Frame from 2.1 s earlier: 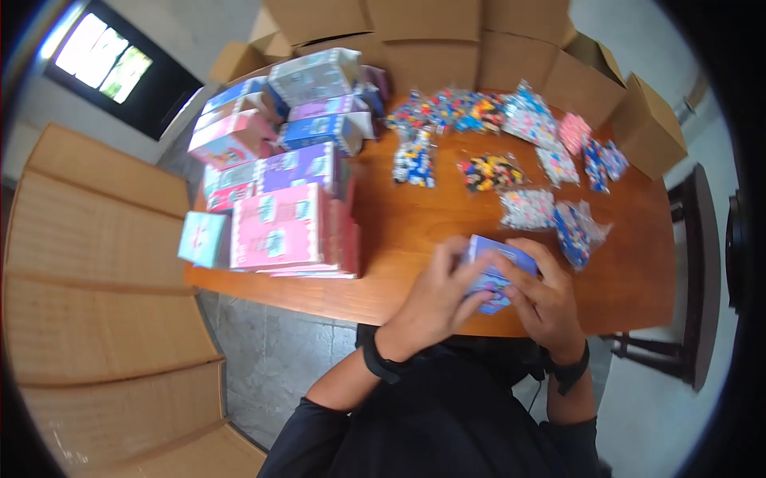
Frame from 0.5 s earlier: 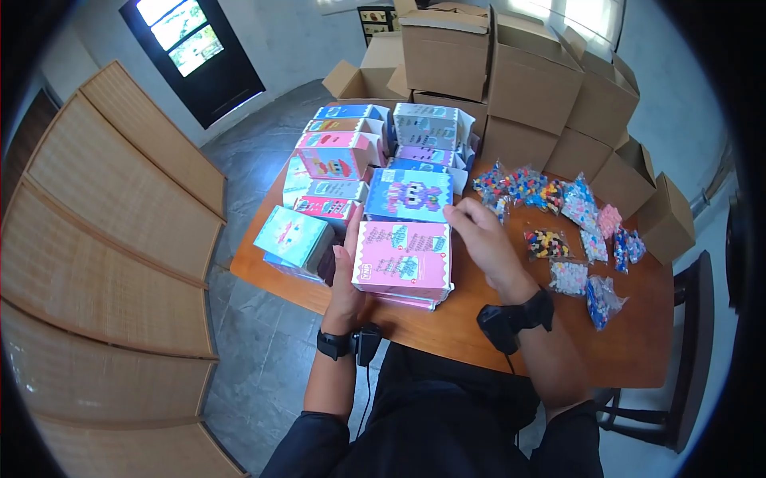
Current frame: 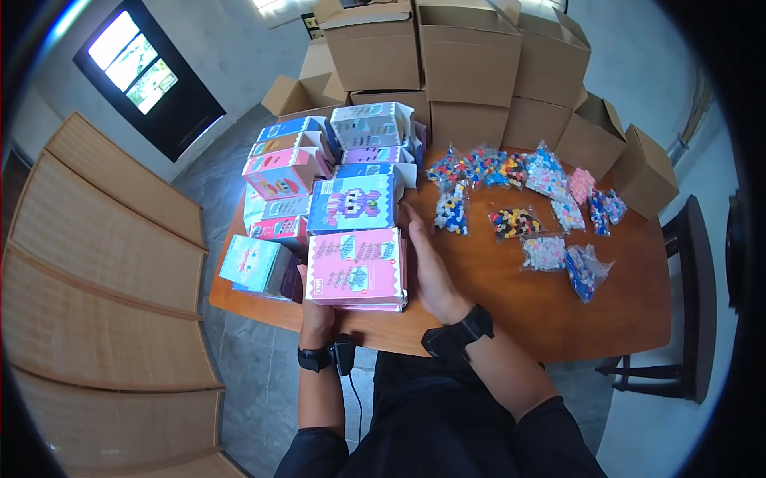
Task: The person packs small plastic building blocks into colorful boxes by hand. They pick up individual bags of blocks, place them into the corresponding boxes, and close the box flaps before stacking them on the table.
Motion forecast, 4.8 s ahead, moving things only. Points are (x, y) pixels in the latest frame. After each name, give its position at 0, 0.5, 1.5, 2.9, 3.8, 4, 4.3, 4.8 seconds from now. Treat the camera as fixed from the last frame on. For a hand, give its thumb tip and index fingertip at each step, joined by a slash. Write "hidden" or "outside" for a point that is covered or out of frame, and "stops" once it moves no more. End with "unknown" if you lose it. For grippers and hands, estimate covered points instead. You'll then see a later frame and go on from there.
blue cartoon toy box: (353, 203) (373, 198) (396, 198) stops
stack of pink toy boxes: (356, 268) (374, 268) (399, 270) stops
clear zip bag of blocks: (585, 270) (585, 270) (587, 272) (589, 279) (576, 284) (573, 288) (572, 286) (557, 281)
multicolored assembled block panel: hidden hidden hidden (586, 286) (575, 297) (570, 298) (569, 298) (554, 298)
left hand: (297, 267)/(327, 252) (342, 275)/(356, 260) (329, 308)/(335, 285) (480, 359)/(478, 359) (554, 303)/(551, 278) (557, 276)/(552, 270) (550, 259)/(547, 256) (537, 259)/(539, 263)
right hand: (416, 222)/(401, 205) (425, 225)/(417, 199) (576, 287)/(585, 254) (604, 272)/(605, 265) (585, 289)/(588, 277) (578, 292)/(580, 282) (581, 285)/(580, 281) (564, 298)/(563, 282)

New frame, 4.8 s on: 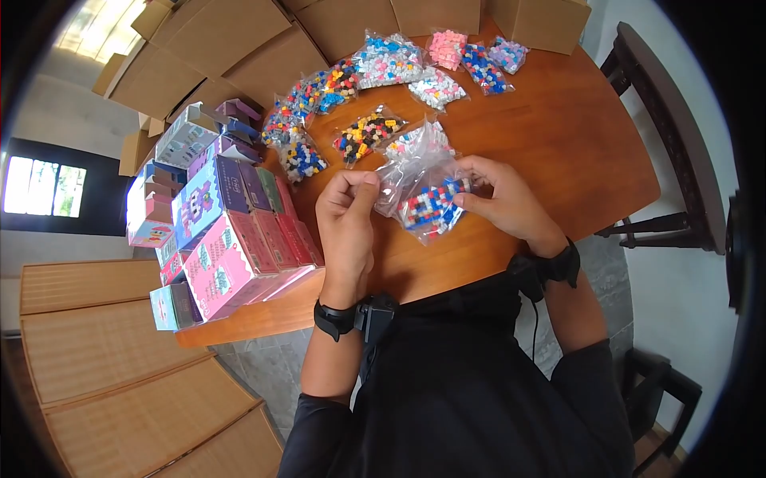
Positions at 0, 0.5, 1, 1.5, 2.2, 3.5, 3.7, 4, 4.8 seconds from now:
clear zip bag of blocks: (421, 185) (426, 184) (444, 213) (448, 203) (429, 192) (454, 252) (439, 244) (425, 236) (381, 225)
multicolored assembled block panel: (433, 207) (463, 207) (477, 220) (477, 197) (456, 191) hidden hidden hidden hidden
left hand: (371, 174)/(378, 177) (357, 182)/(359, 187) (392, 192)/(401, 198) (395, 202)/(402, 210) (387, 196)/(375, 209) (433, 226)/(430, 236) (424, 207)/(416, 221) (390, 187)/(397, 196) (333, 201)/(329, 221)
right hand: (456, 198)/(448, 177) (479, 173)/(476, 171) (485, 180)/(480, 180) (503, 151)/(502, 141) (500, 159)/(507, 130) (435, 206)/(451, 224) (428, 190)/(444, 212) (412, 174)/(427, 204) (432, 203)/(449, 202)

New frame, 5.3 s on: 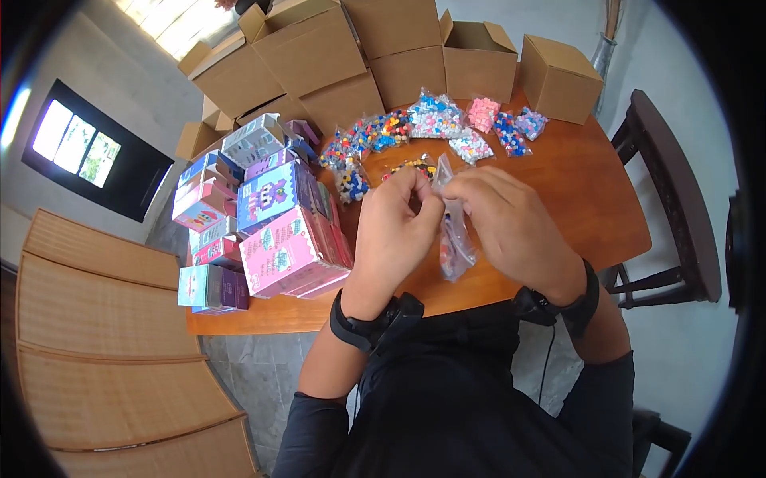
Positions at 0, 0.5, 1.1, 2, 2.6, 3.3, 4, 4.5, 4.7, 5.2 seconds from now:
clear zip bag of blocks: (452, 227) (466, 204) (491, 224) (493, 253) (498, 247) (479, 239) (469, 252) stops
multicolored assembled block panel: hidden hidden (477, 240) (471, 248) (505, 227) (525, 192) (462, 162) (460, 181) stops
left hand: (432, 197)/(427, 205) (448, 169)/(447, 182) (457, 189)/(449, 197) (476, 275)/(457, 220) (459, 256)/(451, 218) (470, 236)/(456, 190) (433, 164)/(442, 168) (444, 174)/(450, 182) stops
right hand: (469, 208)/(460, 196) (498, 209)/(483, 192) (532, 202)/(526, 201) (498, 260)/(489, 259) (531, 221)/(534, 223) (536, 169)/(523, 167) (487, 148)/(480, 135) (470, 178)/(469, 178) stops

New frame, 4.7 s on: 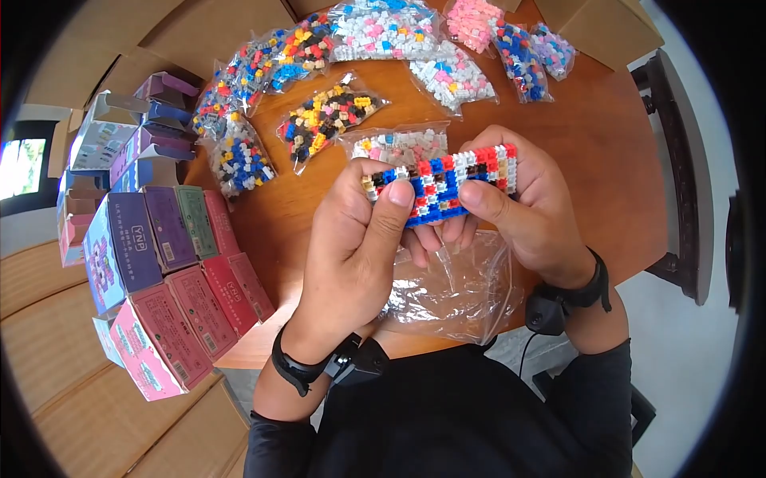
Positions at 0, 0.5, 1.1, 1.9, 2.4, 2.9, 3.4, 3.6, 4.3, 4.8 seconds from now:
clear zip bag of blocks: (449, 288) (449, 288) (449, 288) (449, 288) (449, 288) (449, 288) (449, 288) (449, 288) (449, 288) (405, 307)
multicolored assembled block panel: (440, 185) (442, 184) (451, 201) (459, 166) (456, 168) (457, 174) (455, 208) (478, 158) (374, 176) (344, 171)
left hand: (403, 176)/(415, 183) (406, 178)/(414, 186) (426, 214)/(423, 186) (379, 185)/(382, 143) (396, 174)/(395, 156) (400, 179)/(396, 156) (411, 185)/(406, 172) (362, 165)/(352, 156) (371, 165)/(386, 144) (332, 148)/(359, 150)
right hand: (469, 185)/(458, 172) (471, 184)/(462, 170) (457, 206)/(455, 162) (487, 191)/(486, 124) (491, 184)/(481, 134) (490, 178)/(479, 142) (485, 222)/(471, 184) (510, 163)/(496, 134) (438, 205)/(441, 176) (482, 316)/(465, 318)

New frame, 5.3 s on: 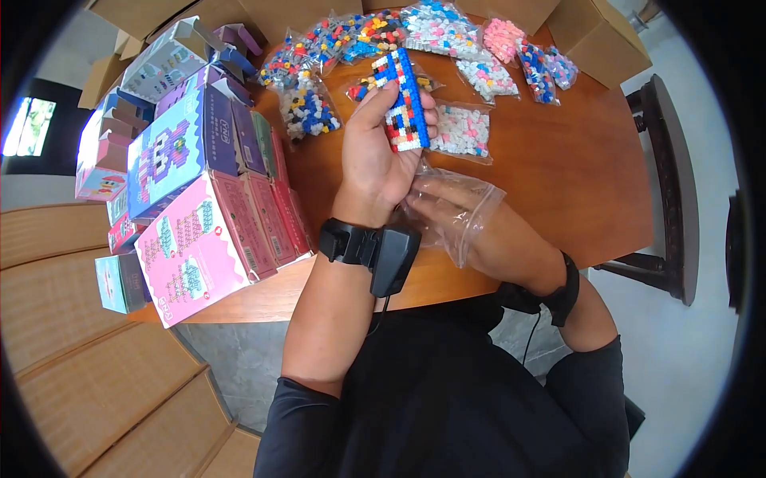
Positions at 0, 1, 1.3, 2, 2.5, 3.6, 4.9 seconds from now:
clear zip bag of blocks: (450, 215) (453, 206) (457, 208) (492, 216) stops
multicolored assembled block panel: (401, 100) (406, 101) (422, 107) (469, 129) (479, 142) (481, 147) (484, 148)
small blue brick: hidden hidden (496, 202) (494, 122) (519, 118) (511, 131) (513, 133)
left hand: (390, 82)/(415, 83) (396, 85)/(416, 83) (419, 91)/(433, 92) (481, 123)/(468, 99) (493, 141)/(475, 123) (496, 156)/(470, 109) (499, 162)/(476, 112)
right hand: (434, 230)/(416, 201) (437, 209)/(432, 195) (505, 207)/(500, 197) (504, 125)/(489, 114) (527, 122)/(516, 109) (516, 138)/(512, 119) (517, 146)/(516, 125)

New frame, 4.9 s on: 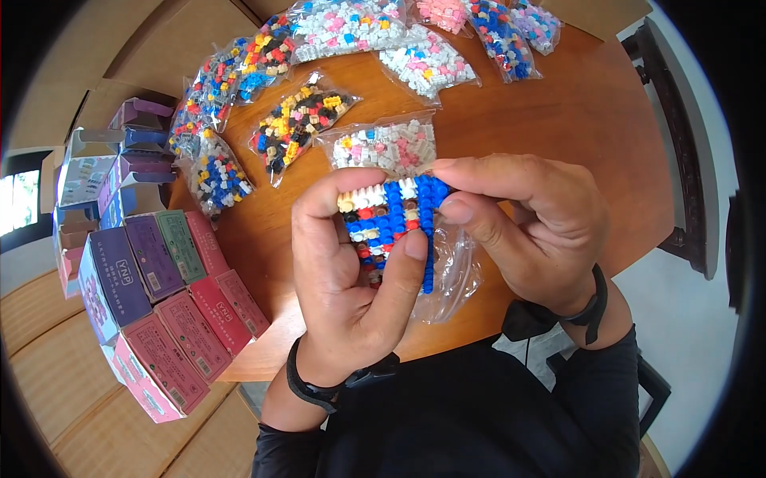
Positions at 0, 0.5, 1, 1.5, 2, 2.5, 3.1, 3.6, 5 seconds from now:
multicolored assembled block panel: (389, 231) (392, 234) (388, 232) (390, 233) (399, 236) (407, 238) stops
small blue brick: (440, 190) (443, 192) (442, 192) (441, 194) (450, 195) (456, 199) stops
left hand: (422, 242)/(366, 171) (425, 244)/(368, 171) (426, 246)/(365, 177) (423, 241)/(365, 172) (434, 249)/(373, 179) (437, 250)/(387, 185) (436, 252)/(384, 187) (438, 249)/(379, 179) (439, 251)/(391, 183)
right hand: (451, 210)/(443, 176) (454, 209)/(445, 178) (458, 206)/(443, 172) (461, 208)/(447, 175) (462, 206)/(447, 169) (470, 212)/(449, 180) (472, 211)/(452, 180) (471, 206)/(450, 179) (476, 204)/(453, 185)

